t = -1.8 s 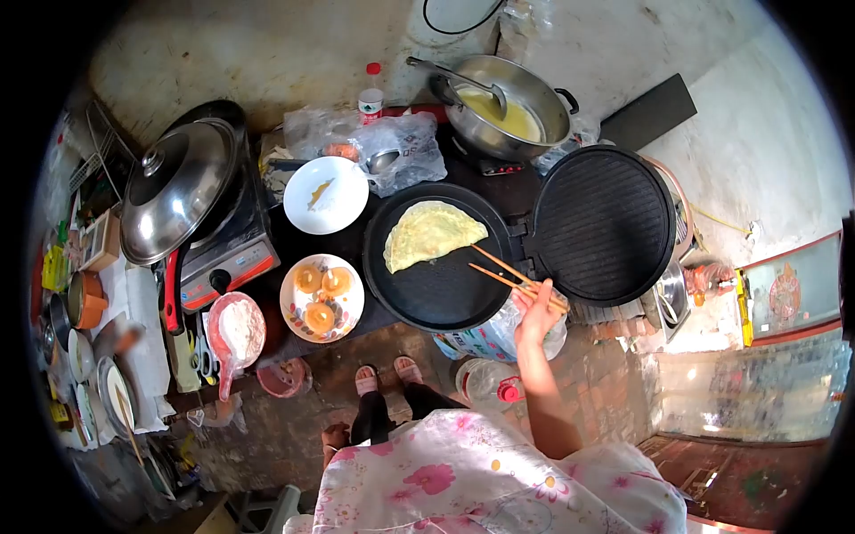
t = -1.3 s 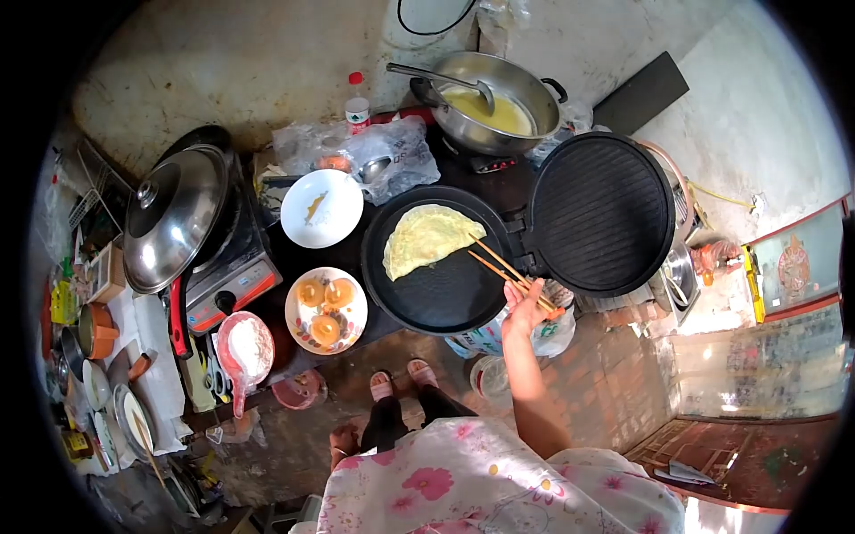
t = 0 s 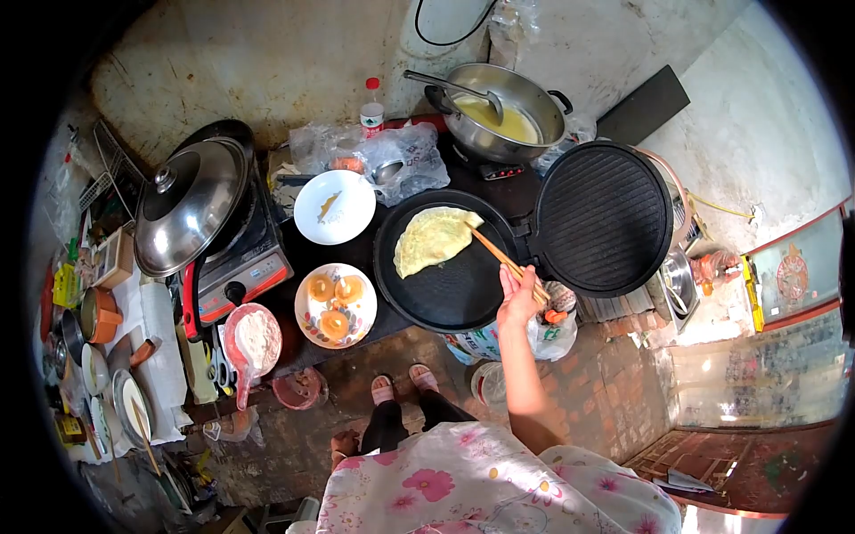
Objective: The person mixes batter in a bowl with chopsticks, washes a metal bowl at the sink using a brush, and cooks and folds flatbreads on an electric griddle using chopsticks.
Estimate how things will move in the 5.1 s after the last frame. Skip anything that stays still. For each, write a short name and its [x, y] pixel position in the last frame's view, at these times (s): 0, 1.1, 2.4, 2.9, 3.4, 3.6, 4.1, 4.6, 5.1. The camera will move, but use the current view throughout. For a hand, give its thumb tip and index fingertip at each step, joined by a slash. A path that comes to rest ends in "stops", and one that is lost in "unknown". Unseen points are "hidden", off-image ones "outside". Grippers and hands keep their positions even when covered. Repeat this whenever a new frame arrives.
pair of wooden chopsticks: [509, 263] [468, 278] [472, 253] [517, 242] [507, 222] [509, 229] [522, 307] [524, 316] [515, 321]
flatbread with green chive topping: [434, 238] [415, 228] [424, 226] [443, 233] [440, 235] [441, 235] [443, 257] stops
left hand: [352, 429]/[358, 434] [346, 440]/[345, 437] [334, 417]/[336, 417] [330, 420]/[331, 415] [329, 433]/[331, 432] [328, 436]/[328, 431] [327, 431]/[327, 427] [333, 430]/[333, 427] [333, 427]/[335, 426]
right hand: [531, 269]/[524, 270] [503, 283]/[486, 286] [477, 261]/[478, 255] [534, 242]/[527, 241] [522, 215]/[516, 218] [523, 224]/[517, 227] [532, 303]/[528, 307] [551, 309]/[541, 314] [546, 317]/[534, 321]

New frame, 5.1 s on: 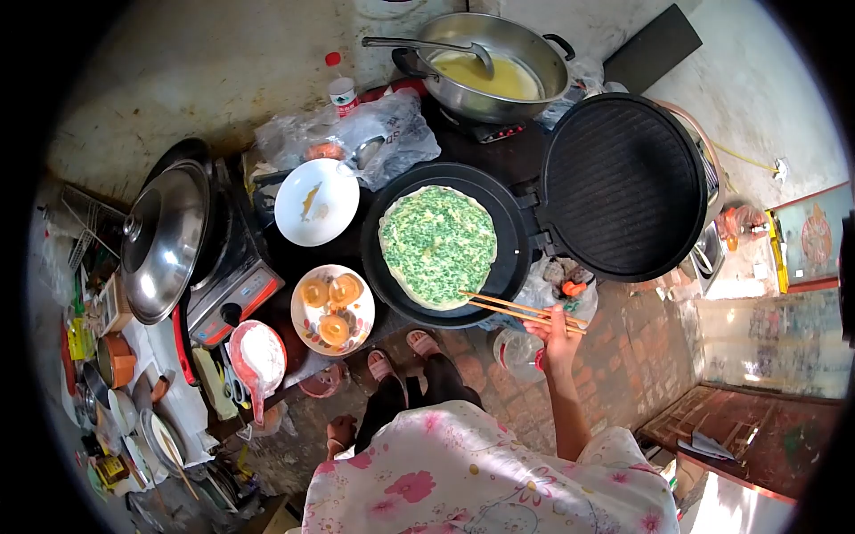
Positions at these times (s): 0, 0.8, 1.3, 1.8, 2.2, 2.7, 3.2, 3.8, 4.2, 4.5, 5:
pair of wooden chopsticks: [525, 312] [529, 310] [542, 304] [521, 303] [532, 308] [513, 314] [530, 312] [545, 317] [536, 313] [538, 292] [538, 286]
left hand: [353, 421]/[355, 420] [352, 415]/[356, 418] [351, 421]/[350, 420] [350, 423]/[350, 421] [350, 425]/[350, 423] [348, 425]/[350, 421] [348, 426]/[349, 420] [354, 403]/[351, 403] [367, 399]/[361, 401] [380, 407]/[370, 414] [383, 416]/[374, 421]
right hand: [559, 308]/[546, 311] [562, 306]/[550, 308] [576, 299]/[562, 302] [557, 300]/[543, 304] [569, 303]/[555, 306] [551, 312]/[535, 315] [567, 312]/[552, 315] [578, 320]/[564, 320] [570, 321]/[555, 321] [572, 302]/[556, 301] [565, 291]/[553, 292]

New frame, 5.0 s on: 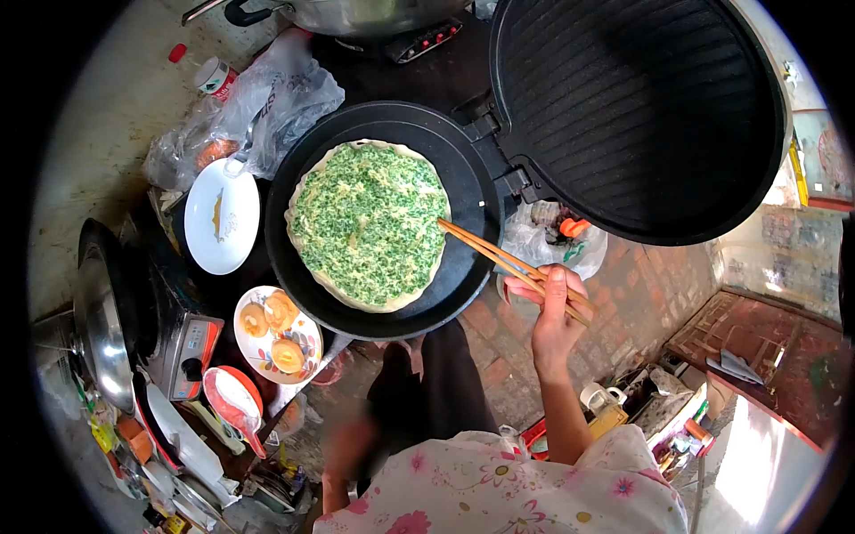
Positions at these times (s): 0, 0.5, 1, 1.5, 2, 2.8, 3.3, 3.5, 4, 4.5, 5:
pair of wooden chopsticks: [516, 268] [528, 266] [529, 270] [506, 276] [545, 291] [524, 278] [461, 298] [516, 274] [516, 252] [525, 251] [349, 302]
left hand: [373, 428]/[366, 432] [372, 424]/[369, 435] [371, 422]/[364, 428] [373, 422]/[369, 430] [377, 419]/[373, 425] [371, 419]/[368, 419] [371, 417]/[364, 416] [370, 412]/[366, 416] [363, 417]/[361, 420] stops
right hand: [560, 273]/[542, 272] [575, 271]/[556, 271] [582, 277]/[561, 276] [544, 286]/[537, 276] [574, 303]/[566, 295] [528, 291]/[534, 285] [494, 299]/[486, 292] [557, 276]/[538, 276] [545, 244]/[531, 245] [562, 245]/[546, 246] [362, 286]/[357, 280]

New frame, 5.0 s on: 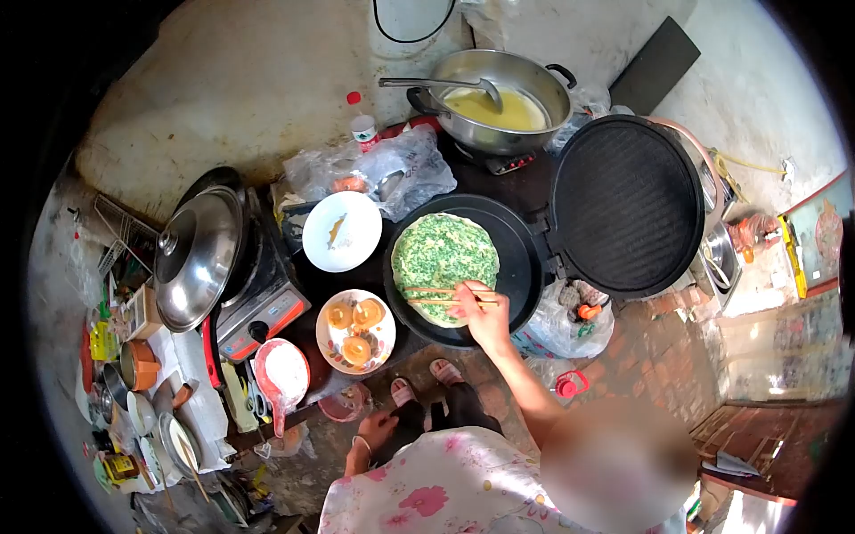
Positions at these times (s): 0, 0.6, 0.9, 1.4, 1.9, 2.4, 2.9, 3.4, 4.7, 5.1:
pair of wooden chopsticks: [452, 296] [544, 318] [711, 265] [720, 185] [472, 228] [378, 301] [604, 463] outside [718, 486] [716, 491]
flatbread with green chive topping: [445, 267] [462, 265] [460, 263] [460, 263] [460, 263] hidden hidden hidden hidden hidden
pink electric griddle lid with black inner plate: [628, 206] [628, 206] [628, 206] [626, 204] [450, 238] [446, 274] [578, 386] hidden hidden hidden
left hand: [396, 420]/[391, 426] [408, 409]/[404, 416] [422, 405]/[416, 412] [427, 397]/[424, 403] [408, 401]/[407, 410] [391, 420]/[388, 426] [462, 439]/[453, 443] [586, 499]/[580, 498] [721, 483]/[714, 488] [719, 487]/[713, 492]
right hand: [464, 287]/[459, 286] [587, 319]/[575, 318] [759, 338]/[751, 318] [726, 195]/[720, 202] [447, 292]/[458, 285] [378, 332]/[379, 327] [578, 487]/[595, 466] outside outside outside

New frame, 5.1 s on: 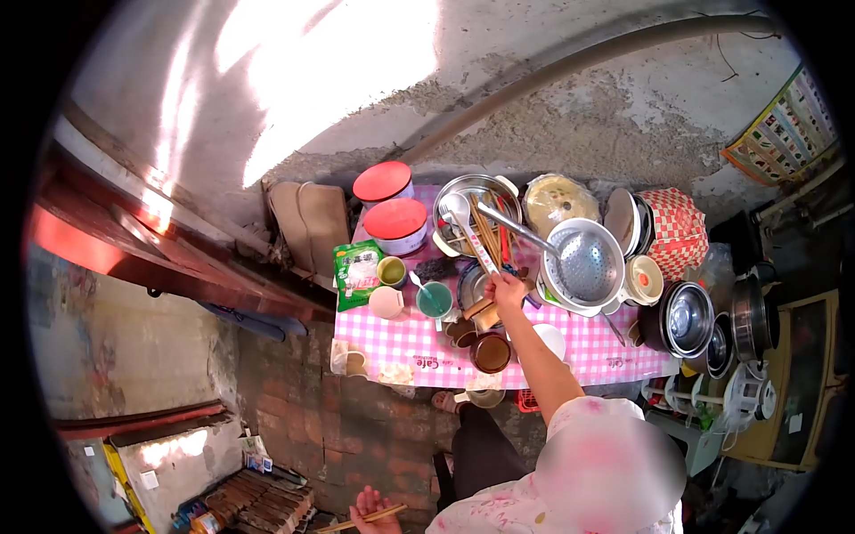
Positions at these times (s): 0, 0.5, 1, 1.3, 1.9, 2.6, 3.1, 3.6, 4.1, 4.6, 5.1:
pair of wooden chopsticks: [362, 519] [362, 511] [361, 513] [357, 513] [354, 514] [360, 510] [367, 518] outside outside outside outside
white plastic ladle: [470, 235] [485, 235] [503, 228] [498, 225] [497, 231] [489, 219] [446, 248] [296, 478] outside outside outside
left hand: [348, 508]/[359, 495] [350, 500]/[363, 487] [350, 503]/[361, 492] [347, 503]/[357, 492] [343, 504]/[352, 494] [348, 501]/[357, 490] [355, 510]/[362, 500] outside outside outside outside
right hand: [496, 273]/[491, 277] [501, 266]/[502, 268] [511, 259]/[513, 261] [504, 264]/[509, 264] [486, 268]/[493, 268] [493, 267]/[497, 261] [476, 308]/[464, 305] [372, 515]/[362, 511] outside outside outside

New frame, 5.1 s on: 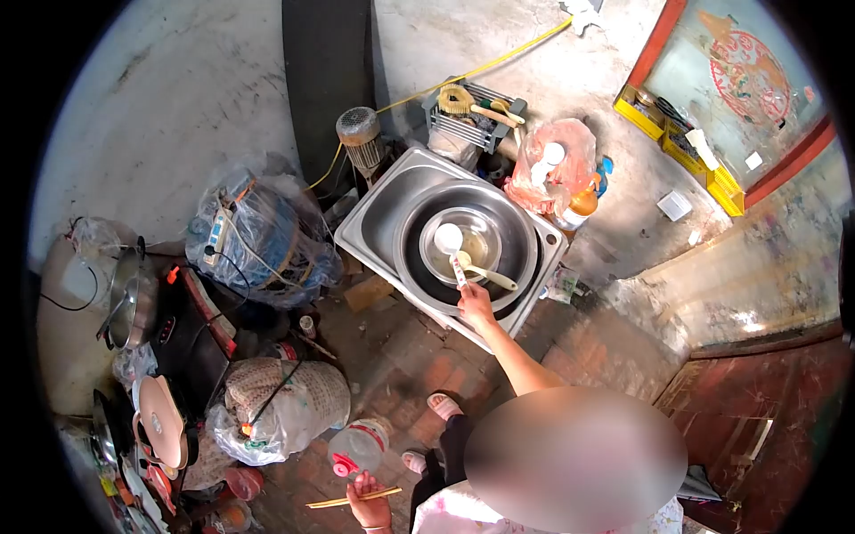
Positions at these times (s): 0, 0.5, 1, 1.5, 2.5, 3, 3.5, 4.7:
pair of wooden chopsticks: [355, 498] [360, 490] [367, 492] [382, 524] outside [200, 504] [161, 470] [155, 454]
left hand: [345, 487]/[358, 478] [350, 478]/[365, 472] [359, 481]/[374, 475] [369, 516]/[392, 504] outside outside outside [149, 427]/[151, 425]
right hand: [463, 286]/[460, 288] [465, 291]/[463, 300] [483, 324]/[484, 320] [473, 472]/[474, 470] [302, 517]/[308, 529] [201, 506]/[213, 511] [160, 481]/[157, 472] [159, 460]/[155, 453]

